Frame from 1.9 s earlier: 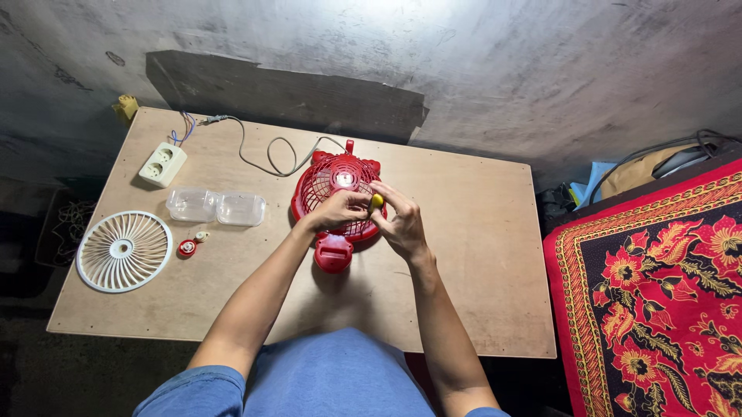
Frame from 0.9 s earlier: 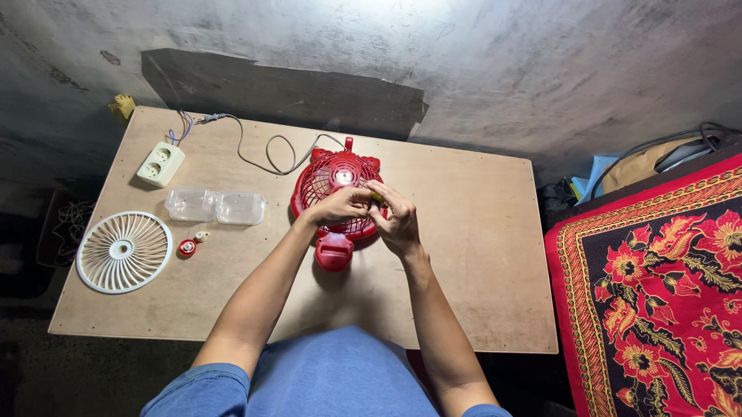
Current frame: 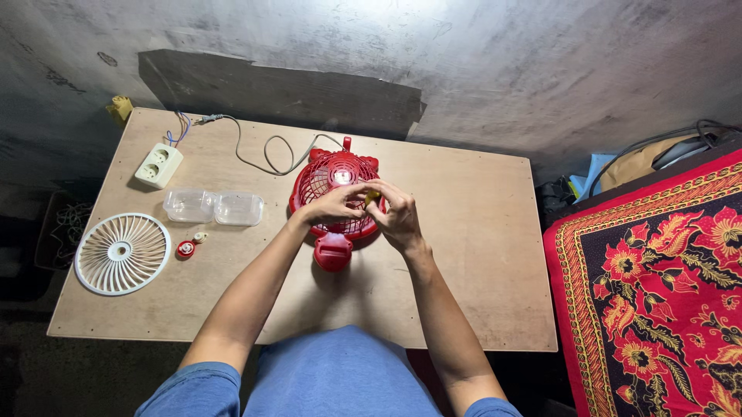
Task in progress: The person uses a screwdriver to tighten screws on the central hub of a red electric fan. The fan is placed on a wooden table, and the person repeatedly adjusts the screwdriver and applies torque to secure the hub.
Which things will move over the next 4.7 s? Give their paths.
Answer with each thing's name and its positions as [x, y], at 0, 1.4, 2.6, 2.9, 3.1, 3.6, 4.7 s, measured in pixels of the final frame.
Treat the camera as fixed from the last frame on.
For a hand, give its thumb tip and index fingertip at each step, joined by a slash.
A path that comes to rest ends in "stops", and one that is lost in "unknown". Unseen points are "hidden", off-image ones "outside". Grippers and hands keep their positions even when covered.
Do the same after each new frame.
right hand: [372, 198]/[365, 184] [370, 200]/[370, 178] [376, 198]/[372, 180] [368, 190]/[383, 184] [370, 192]/[378, 184] [370, 197]/[369, 173] [376, 198]/[373, 180]

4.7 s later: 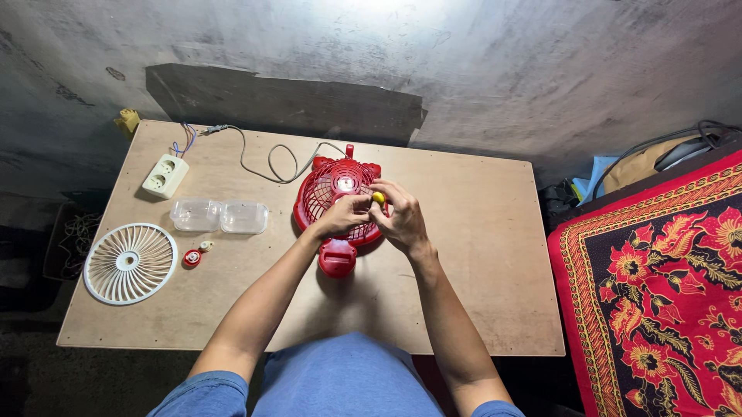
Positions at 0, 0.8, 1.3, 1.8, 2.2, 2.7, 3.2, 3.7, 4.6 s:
right hand: [376, 204]/[373, 187] [369, 204]/[367, 188] [363, 196]/[378, 190] [368, 209]/[364, 175] [368, 195]/[382, 190] [373, 203]/[372, 178] [363, 199]/[380, 190] [371, 207]/[369, 174] [369, 202]/[370, 182]

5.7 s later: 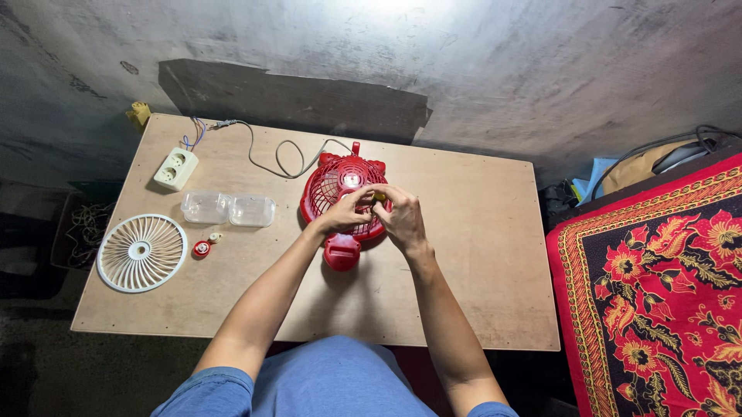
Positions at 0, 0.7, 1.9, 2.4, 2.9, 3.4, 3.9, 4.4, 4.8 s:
left hand: [371, 218]/[381, 188] [379, 215]/[376, 202] [377, 218]/[381, 182] [374, 211]/[379, 203] [373, 217]/[381, 185] [374, 213]/[380, 201] [373, 217]/[386, 189] [377, 216]/[381, 204] [378, 223]/[385, 192]
right hand: [377, 202]/[374, 187] [370, 193]/[385, 190] [375, 199]/[381, 186] [376, 200]/[380, 178] [375, 199]/[381, 186] [370, 194]/[384, 180] [378, 203]/[376, 173] [372, 192]/[390, 178] [374, 196]/[384, 189]

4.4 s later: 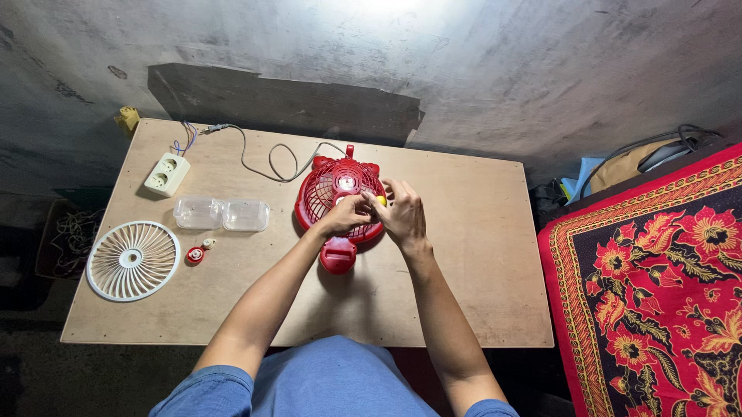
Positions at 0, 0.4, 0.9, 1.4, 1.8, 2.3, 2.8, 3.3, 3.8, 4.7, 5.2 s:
right hand: [367, 195]/[384, 180] [368, 198]/[378, 191] [366, 208]/[368, 174] [373, 198]/[380, 190] [374, 211]/[371, 192] [370, 195]/[386, 194] [372, 208]/[368, 173] [366, 197]/[379, 194] [370, 210]/[365, 177] [372, 210]/[364, 181] [363, 201]/[380, 193]

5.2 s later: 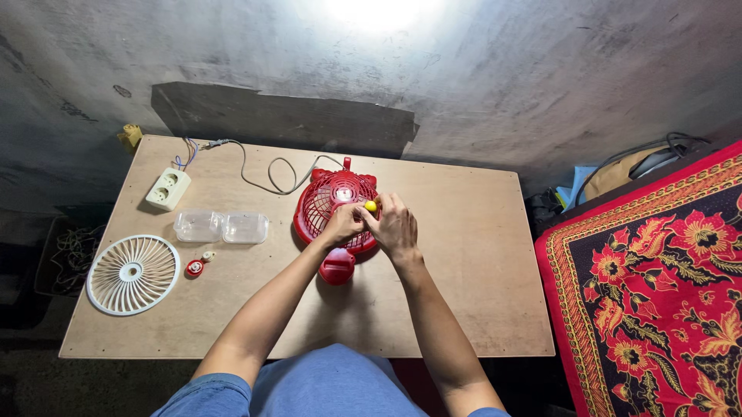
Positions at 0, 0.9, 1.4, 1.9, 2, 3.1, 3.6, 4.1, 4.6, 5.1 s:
left hand: [363, 222]/[371, 210] [364, 223]/[372, 207] [366, 229]/[374, 218] [371, 222]/[370, 212] [367, 227]/[366, 215] [374, 234]/[372, 204] [367, 232]/[373, 225] [369, 233]/[375, 201] [371, 227]/[373, 215] [371, 232]/[379, 196]
right hand: [361, 211]/[377, 203] [360, 207]/[375, 200] [366, 215]/[363, 198] [363, 206]/[381, 200] [361, 206]/[376, 203] [367, 206]/[373, 194] [367, 212]/[370, 186] [364, 215]/[368, 203] [365, 204]/[378, 195] [373, 212]/[376, 200]

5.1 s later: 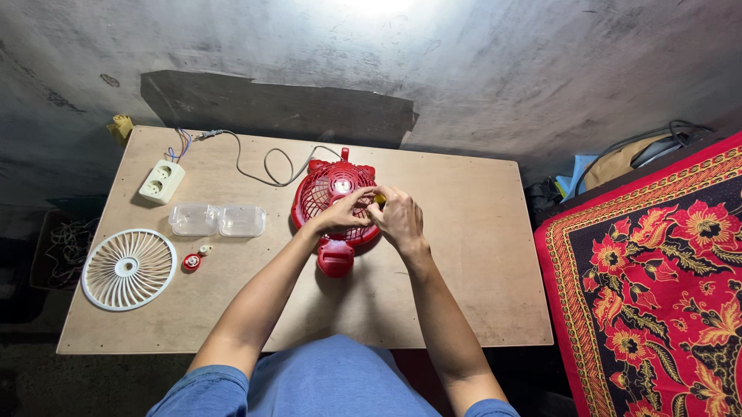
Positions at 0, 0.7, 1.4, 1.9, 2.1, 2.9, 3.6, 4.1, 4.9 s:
yellow and black screwdriver: [377, 200] [374, 204] [376, 202] [373, 202] [375, 204] [373, 203] [402, 194] [419, 186] [421, 186]
left hand: [370, 223]/[378, 188] [372, 223]/[370, 203] [371, 218]/[373, 212] [370, 226]/[375, 191] [365, 223]/[376, 211] [369, 215]/[365, 205] [368, 223]/[375, 210] [374, 223]/[379, 215] [372, 204]/[374, 184]
right hand: [372, 204]/[375, 192] [365, 202]/[378, 197] [364, 201]/[372, 177] [368, 206]/[372, 192] [372, 210]/[367, 193] [364, 203]/[377, 195] [411, 183]/[420, 168] [419, 175]/[436, 161] [424, 174]/[435, 169]

